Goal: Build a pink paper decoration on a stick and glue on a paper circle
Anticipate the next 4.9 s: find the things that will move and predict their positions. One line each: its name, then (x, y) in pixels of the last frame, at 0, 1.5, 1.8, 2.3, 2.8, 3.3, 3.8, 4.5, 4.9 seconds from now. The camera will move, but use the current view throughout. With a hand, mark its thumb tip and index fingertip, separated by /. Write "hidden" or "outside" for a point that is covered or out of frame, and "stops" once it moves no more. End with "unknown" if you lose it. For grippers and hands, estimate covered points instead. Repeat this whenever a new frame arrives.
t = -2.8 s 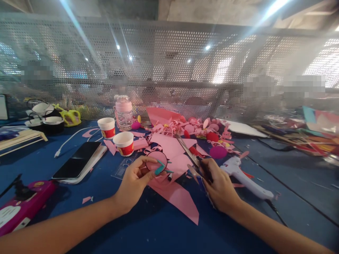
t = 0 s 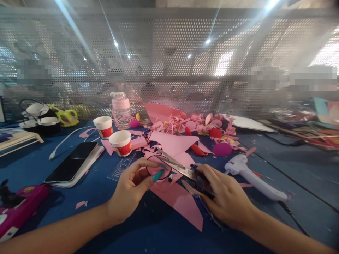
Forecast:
blue-handled scissors: (192, 175) (193, 175) (192, 174) (194, 174) (194, 175) (197, 170) (194, 171) (192, 171) (191, 171)
pink paper circle: (158, 168) (159, 169) (159, 168) (159, 168) (159, 168) (156, 165) (154, 162) stops
thin black ring: (159, 167) (160, 169) (160, 168) (160, 168) (160, 168) (156, 165) (154, 162) stops
left hand: (158, 176)/(158, 167) (159, 178)/(159, 170) (159, 177)/(159, 169) (159, 177)/(159, 170) (159, 176)/(159, 168) (158, 172)/(157, 165) (155, 167)/(142, 150) (155, 165)/(145, 154) (155, 166)/(147, 151)
right hand: (195, 185)/(194, 174) (195, 185)/(194, 175) (195, 185)/(193, 175) (197, 186)/(194, 174) (197, 184)/(194, 175) (201, 177)/(198, 172) (197, 177)/(197, 171) stops

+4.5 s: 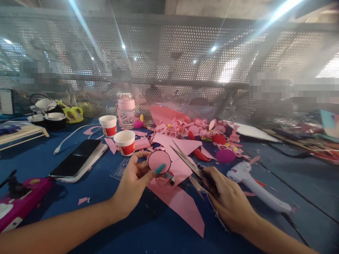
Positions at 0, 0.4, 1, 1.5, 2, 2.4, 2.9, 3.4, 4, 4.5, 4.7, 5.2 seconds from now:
blue-handled scissors: (201, 175) (200, 175) (201, 174) (223, 174) (193, 164) (192, 165) (178, 169) stops
pink paper circle: (159, 162) (158, 162) (157, 162) (170, 188) (188, 202) (177, 184) (173, 183) (172, 181) (160, 179) (160, 180) (158, 178) (139, 159)
thin black ring: (159, 162) (158, 162) (161, 160) (170, 188) hidden hidden hidden hidden hidden hidden hidden hidden
pink paper decoration on a stick: hidden hidden hidden hidden hidden hidden hidden hidden (169, 128) (179, 152) (181, 154) (163, 170)
long pink paper sheet with cutouts: (177, 200) (177, 200) (177, 200) (177, 200) (177, 200) (177, 200) (177, 200) (177, 200) (177, 200) (177, 200) (177, 200) (173, 190)
pointed pink paper offcut: (178, 146) (178, 146) (178, 146) (178, 146) (178, 146) (178, 146) (161, 141) (161, 145) stops
left hand: (160, 167)/(149, 155) (160, 168)/(152, 152) (148, 161)/(158, 155) (169, 180)/(176, 184) (175, 241)/(196, 212) (167, 211)/(184, 190) (165, 210)/(181, 190) (164, 209)/(181, 188) (162, 183)/(170, 173) (160, 175)/(163, 167) (157, 168)/(159, 164) (136, 152)/(136, 149)
right hand: (199, 183)/(201, 178) (198, 182)/(200, 179) (200, 183)/(202, 179) (209, 172)/(210, 175) (193, 178)/(197, 169) (192, 165)/(198, 168) (173, 139)/(174, 138) (160, 152)/(151, 146) (176, 128)/(178, 124) (191, 158)/(181, 142) (186, 163)/(186, 143) (169, 196)/(170, 160)

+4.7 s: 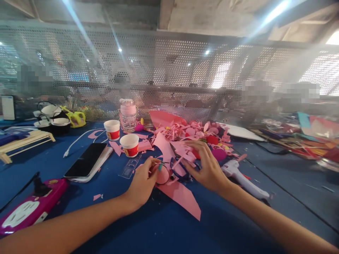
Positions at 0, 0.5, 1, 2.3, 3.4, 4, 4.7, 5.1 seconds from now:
pink paper circle: (162, 174) (144, 159) (151, 162) (164, 179) stops
white hot glue gun: (237, 175) (237, 175) (237, 175) (237, 175) (237, 175) (234, 172) (217, 166) (200, 163)
pink paper decoration on a stick: (180, 154) (165, 168) (159, 143) (157, 152) (156, 149) (154, 152) (155, 151) (160, 153)
long pink paper sheet with cutouts: (177, 193) (175, 185) (185, 146) stops
left hand: (161, 166)/(161, 163) (142, 154)/(141, 151) (149, 157)/(149, 152) (162, 169)/(160, 158) (159, 165)/(157, 161) (163, 166)/(163, 158) (165, 168)/(163, 163) (168, 173)/(167, 159)
right hand: (185, 161)/(184, 145) (172, 189)/(171, 159) (157, 155)/(162, 140) (168, 163)/(160, 148) (186, 188)/(182, 189) (233, 181)/(239, 177) (212, 174)/(208, 174) (198, 170)/(192, 170)

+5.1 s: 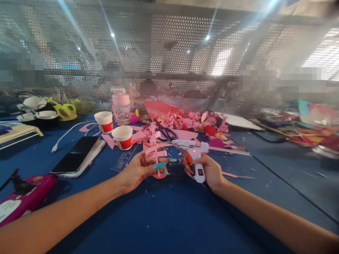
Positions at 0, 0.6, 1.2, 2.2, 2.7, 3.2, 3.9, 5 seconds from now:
white hot glue gun: (196, 154) (198, 152) (197, 151) (195, 151) (195, 151) (195, 151) (193, 155) (188, 161)
pink paper decoration on a stick: (154, 145) (156, 146) (150, 144) (133, 146) (137, 145) (141, 142) (137, 139) (146, 142)
left hand: (162, 165)/(161, 150) (160, 164)/(159, 149) (160, 162)/(159, 151) (156, 161)/(146, 138) (156, 160)/(147, 139) (155, 160)/(150, 141) (151, 151)/(145, 138) (151, 158)/(149, 150)
right hand: (194, 161)/(188, 161) (200, 159)/(193, 157) (202, 159)/(194, 155) (200, 159)/(193, 158) (200, 159)/(192, 159) (201, 160)/(194, 157) (195, 161)/(190, 168) (184, 166)/(191, 178)

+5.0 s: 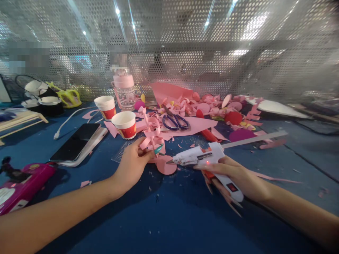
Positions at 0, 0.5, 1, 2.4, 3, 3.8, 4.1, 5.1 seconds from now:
right hand: (200, 164)/(208, 180) (201, 163)/(210, 177) (202, 164)/(213, 178) (204, 162)/(206, 174) (207, 161)/(206, 175) (204, 165)/(208, 178) (203, 165)/(211, 179) (206, 164)/(208, 176)

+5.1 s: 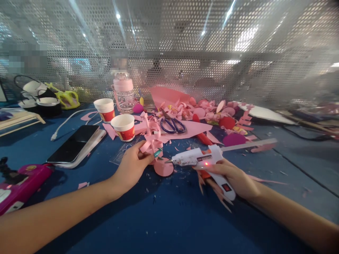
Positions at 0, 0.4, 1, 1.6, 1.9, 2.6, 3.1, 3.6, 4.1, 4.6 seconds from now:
white hot glue gun: (207, 161) (208, 158) (233, 164) (254, 169) stops
pink paper decoration on a stick: (151, 135) (150, 133) (146, 137) (153, 140) (159, 138) (172, 139) (179, 142) (181, 144) (179, 145) (177, 146)
left hand: (156, 153)/(151, 139) (157, 150)/(157, 142) (154, 148)/(151, 137) (162, 161)/(155, 140) (163, 163)/(154, 135) (166, 167)/(152, 132) (180, 231)/(176, 182) (177, 225)/(174, 173) stops

